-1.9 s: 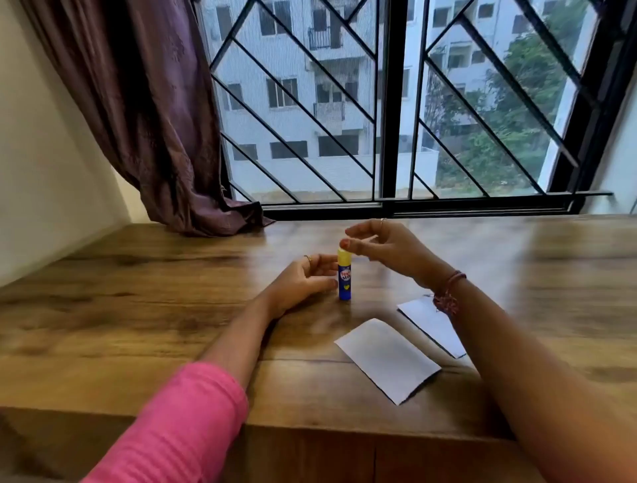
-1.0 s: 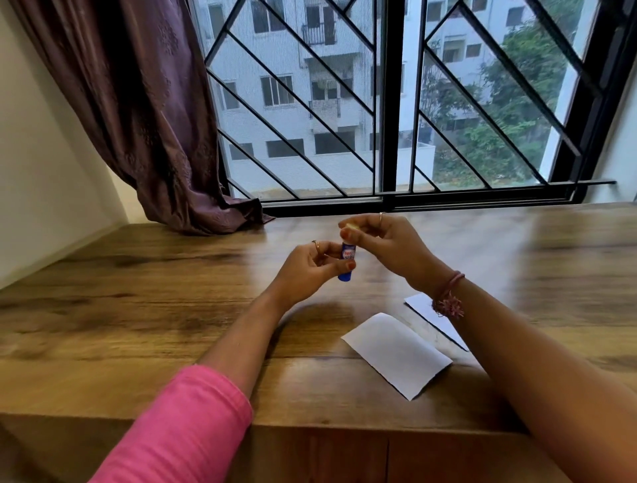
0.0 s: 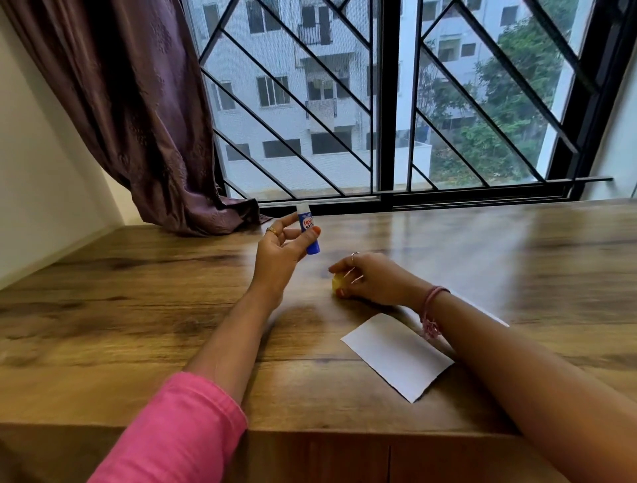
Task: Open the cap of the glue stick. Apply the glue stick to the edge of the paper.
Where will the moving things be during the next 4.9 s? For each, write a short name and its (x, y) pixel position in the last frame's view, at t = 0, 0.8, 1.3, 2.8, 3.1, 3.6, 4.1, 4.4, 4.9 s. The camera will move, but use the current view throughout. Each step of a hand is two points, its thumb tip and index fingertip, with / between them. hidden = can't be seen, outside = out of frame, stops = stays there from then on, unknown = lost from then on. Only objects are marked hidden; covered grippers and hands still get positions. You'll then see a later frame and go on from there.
blue glue stick: (309, 229) (345, 235) (352, 237) stops
left hand: (314, 229)/(303, 218) (350, 235)/(344, 232) (358, 237)/(360, 232) (361, 238)/(359, 235) stops
right hand: (339, 291)/(331, 269) (349, 263)/(351, 252) (372, 245)/(346, 262) (368, 255)/(360, 253) (374, 245)/(349, 262) (373, 243)/(347, 266) (377, 245)/(350, 264) (365, 261)/(359, 248) (374, 246)/(347, 263)

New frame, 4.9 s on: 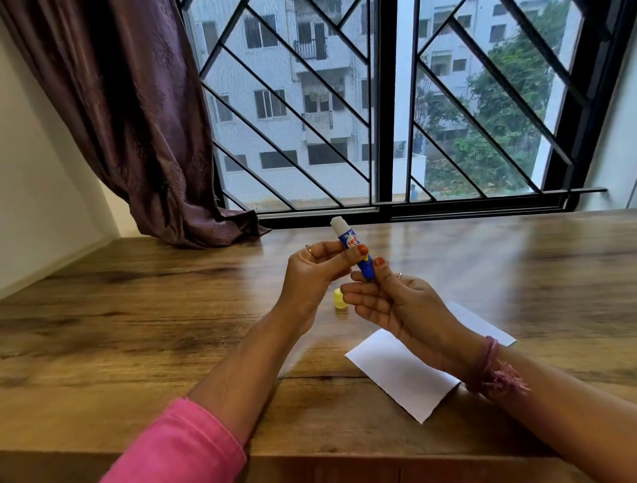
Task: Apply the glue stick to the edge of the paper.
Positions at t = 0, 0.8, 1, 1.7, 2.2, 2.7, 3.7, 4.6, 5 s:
blue glue stick: (354, 249) (366, 259) (369, 262) (404, 294) (398, 323) (406, 298) (382, 321) (386, 317) (385, 323)
left hand: (361, 253)/(357, 247) (369, 264)/(368, 255) (371, 267)/(371, 257) (343, 322)/(347, 326) (340, 336)/(365, 338) (343, 351)/(362, 347) (337, 327)/(351, 325) stops
right hand: (378, 259)/(350, 276) (382, 251)/(352, 260) (381, 260)/(357, 260) (404, 284)/(401, 296) (391, 310)/(377, 322) (393, 305)/(387, 303) (364, 330)/(374, 338) (368, 327)/(379, 332) (366, 332)/(377, 337)

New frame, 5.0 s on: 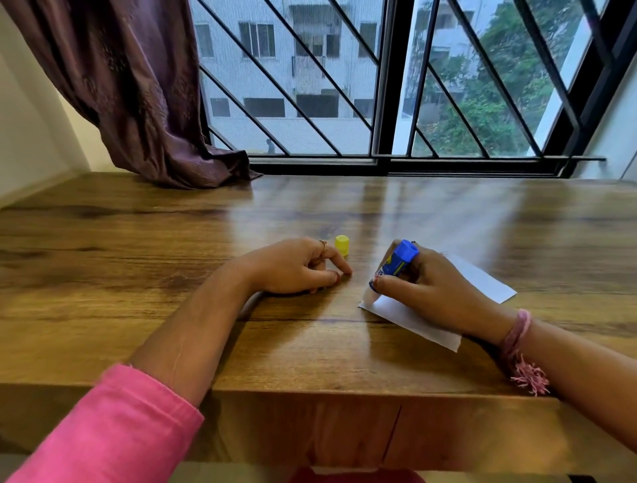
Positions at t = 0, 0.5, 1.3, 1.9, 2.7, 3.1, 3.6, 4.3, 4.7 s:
blue glue stick: (391, 270) (393, 265) (424, 237) (398, 265) (407, 255) (400, 262) (409, 251) stops
left hand: (338, 273)/(353, 270) (375, 332)/(376, 315) (426, 375)/(408, 307) (427, 369)/(406, 312) (427, 366)/(408, 310) (426, 364)/(410, 305) (394, 323)/(397, 310) (387, 321)/(406, 304) (389, 320)/(405, 306)
right hand: (371, 279)/(381, 284) (374, 274)/(386, 280) (408, 240)/(404, 243) (385, 267)/(389, 269) (393, 258)/(400, 259) (388, 264)/(393, 265) (395, 253)/(401, 255) stops

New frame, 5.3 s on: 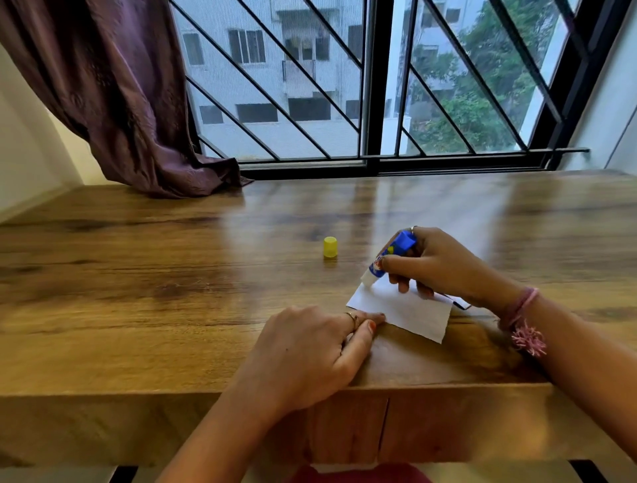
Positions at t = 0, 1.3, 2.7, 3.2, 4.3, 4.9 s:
blue glue stick: (388, 258) (445, 266) (406, 271) (407, 270) (405, 286) (403, 290)
white paper piece: (401, 307) (379, 319) (347, 317) stops
left hand: (373, 319)/(380, 312) (373, 317)/(359, 291) (334, 305)/(336, 286) stops
right hand: (378, 260)/(383, 262) (432, 271)/(418, 267) (392, 273)/(395, 276) (393, 271)/(396, 274) (390, 283)/(400, 292) (392, 289)/(396, 295)

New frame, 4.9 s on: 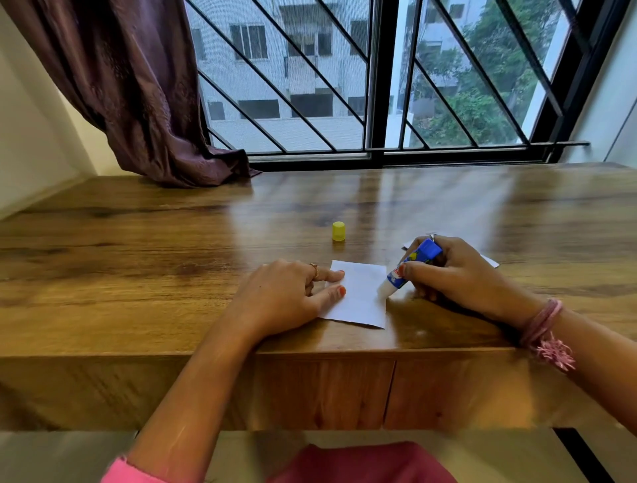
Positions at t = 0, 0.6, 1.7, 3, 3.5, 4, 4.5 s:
blue glue stick: (409, 267) (410, 272) (410, 280) (435, 232) (435, 261) (428, 262) (429, 262)
left hand: (345, 282)/(345, 266) (345, 283)/(345, 267) (343, 282)/(345, 266) (335, 299)/(355, 287) (338, 303)/(361, 288) (336, 299)/(361, 289) (336, 298)/(361, 289)
right hand: (398, 266)/(402, 272) (397, 273)/(402, 276) (395, 286)/(399, 287) (425, 235)/(418, 228) (416, 266)/(415, 258) (411, 269)/(425, 277) (413, 267)/(423, 270)

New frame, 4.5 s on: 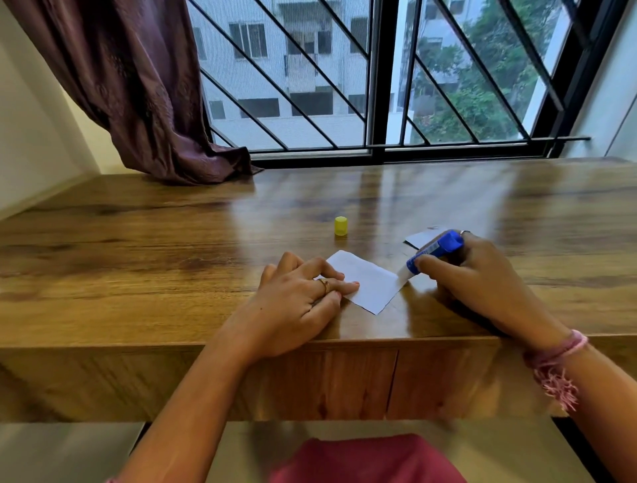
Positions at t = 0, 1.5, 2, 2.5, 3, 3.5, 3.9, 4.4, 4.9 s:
blue glue stick: (430, 254) (411, 273) (407, 274) (408, 276) (411, 275) (430, 252) (448, 236) stops
white paper piece: (360, 282) (359, 281) (359, 281) (359, 281) (360, 281) (361, 281) (360, 277) (359, 277) (376, 282)
left hand: (339, 289)/(363, 281) (339, 289)/(363, 280) (340, 287)/(364, 280) (339, 288)/(363, 281) (339, 288)/(362, 282) (339, 288)/(363, 281) (349, 287)/(368, 277) (325, 280)/(357, 281) (365, 282)/(386, 277)
right hand: (414, 259)/(424, 262) (392, 278)/(402, 283) (390, 281)/(394, 281) (394, 283)/(390, 281) (398, 283)/(394, 281) (417, 256)/(410, 260) (436, 235)/(430, 240) stops

